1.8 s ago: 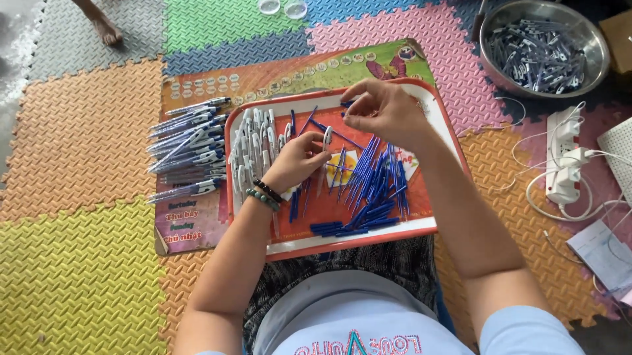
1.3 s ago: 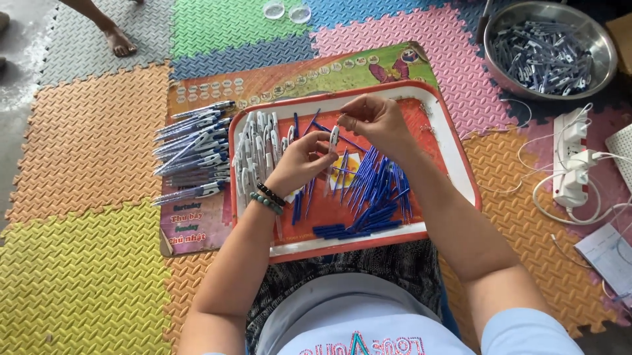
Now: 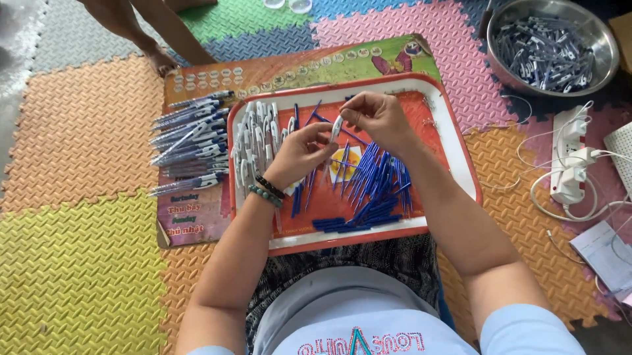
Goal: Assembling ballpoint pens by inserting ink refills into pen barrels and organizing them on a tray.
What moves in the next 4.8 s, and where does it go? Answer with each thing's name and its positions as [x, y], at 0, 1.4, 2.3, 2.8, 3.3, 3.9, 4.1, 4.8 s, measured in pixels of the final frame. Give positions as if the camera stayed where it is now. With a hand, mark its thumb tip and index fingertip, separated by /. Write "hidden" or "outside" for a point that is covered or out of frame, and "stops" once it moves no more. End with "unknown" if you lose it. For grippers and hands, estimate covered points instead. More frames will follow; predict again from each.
clear pen barrel with white clip: [333, 139] [319, 129] [329, 131] [336, 136] [324, 127] [323, 131] [318, 125] [334, 139]
thin blue ink refill: hidden [334, 126] [382, 81] [370, 90] hidden hidden hidden hidden
blue pen plunger: hidden hidden hidden hidden [351, 102] [344, 99] [335, 113] [356, 97]
left hand: [337, 147]/[337, 129] [324, 130]/[322, 114] [331, 138]/[337, 121] [336, 146]/[340, 129] [329, 132]/[329, 113] [330, 138]/[324, 107] [325, 129]/[317, 98] [337, 147]/[340, 125]
right hand: [340, 112]/[342, 107] [344, 125]/[348, 111] [396, 69]/[407, 52] [380, 77]/[389, 58] [350, 97]/[347, 92] [349, 108]/[346, 98] [342, 121]/[336, 107] [357, 98]/[360, 81]

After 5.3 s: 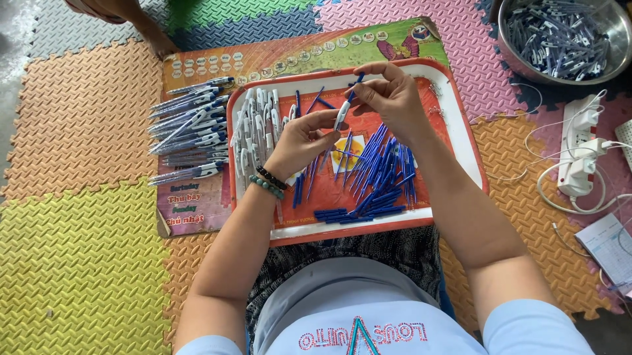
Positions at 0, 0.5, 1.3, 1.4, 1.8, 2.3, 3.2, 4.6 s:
right hand: [356, 88]/[355, 74] [356, 86]/[351, 82] [351, 95]/[348, 101] [351, 95]/[349, 101] [351, 94]/[350, 104] [353, 95]/[350, 103] [353, 100]/[350, 105] [356, 99]/[356, 94]

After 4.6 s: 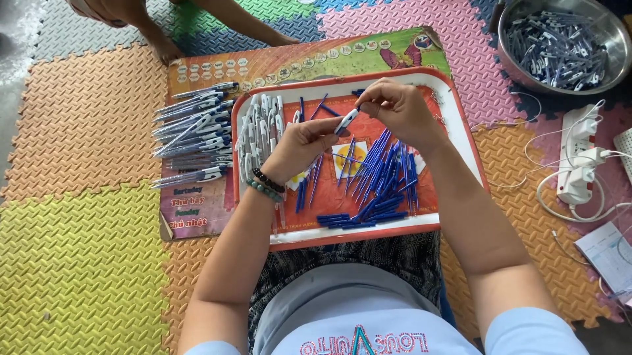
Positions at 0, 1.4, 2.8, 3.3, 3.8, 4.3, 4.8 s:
clear pen barrel with white clip: hidden hidden [305, 111] [332, 121] [347, 128] stops
tiny metal spring: hidden hidden hidden [386, 112] [363, 91] [360, 102] [357, 103]
left hand: [337, 138]/[344, 115] [213, 102]/[216, 97] [308, 130]/[306, 118] [340, 137]/[339, 123] [350, 150]/[351, 129] stops
right hand: [359, 107]/[359, 102] [326, 196]/[325, 179] [387, 117]/[393, 113] [392, 115]/[382, 102] [364, 91]/[367, 77] [358, 101]/[363, 95] [359, 104]/[358, 106]

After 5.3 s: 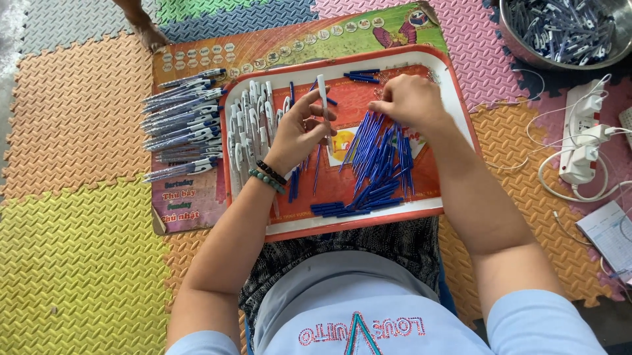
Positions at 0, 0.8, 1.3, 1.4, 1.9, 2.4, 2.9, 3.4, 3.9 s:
clear pen barrel with white clip: [325, 108] [340, 125] [343, 126] [343, 125] [332, 113] [329, 113] [330, 115] [336, 121] [337, 120]
thin blue ink refill: hidden [378, 64] [368, 69] [362, 77] hidden hidden hidden hidden hidden
left hand: [326, 125]/[325, 87] [338, 141]/[348, 111] [339, 143]/[349, 113] [338, 143]/[349, 113] [333, 131]/[337, 97] [330, 128]/[334, 95] [330, 129]/[335, 97] [332, 137]/[342, 107] [332, 137]/[343, 106]
right hand: [371, 106]/[383, 110] [391, 42]/[398, 29] [378, 51]/[384, 38] [367, 61]/[372, 49] [357, 67]/[351, 68] [367, 86]/[368, 76] [356, 84]/[354, 77] [352, 73]/[355, 56] [347, 79]/[348, 62]

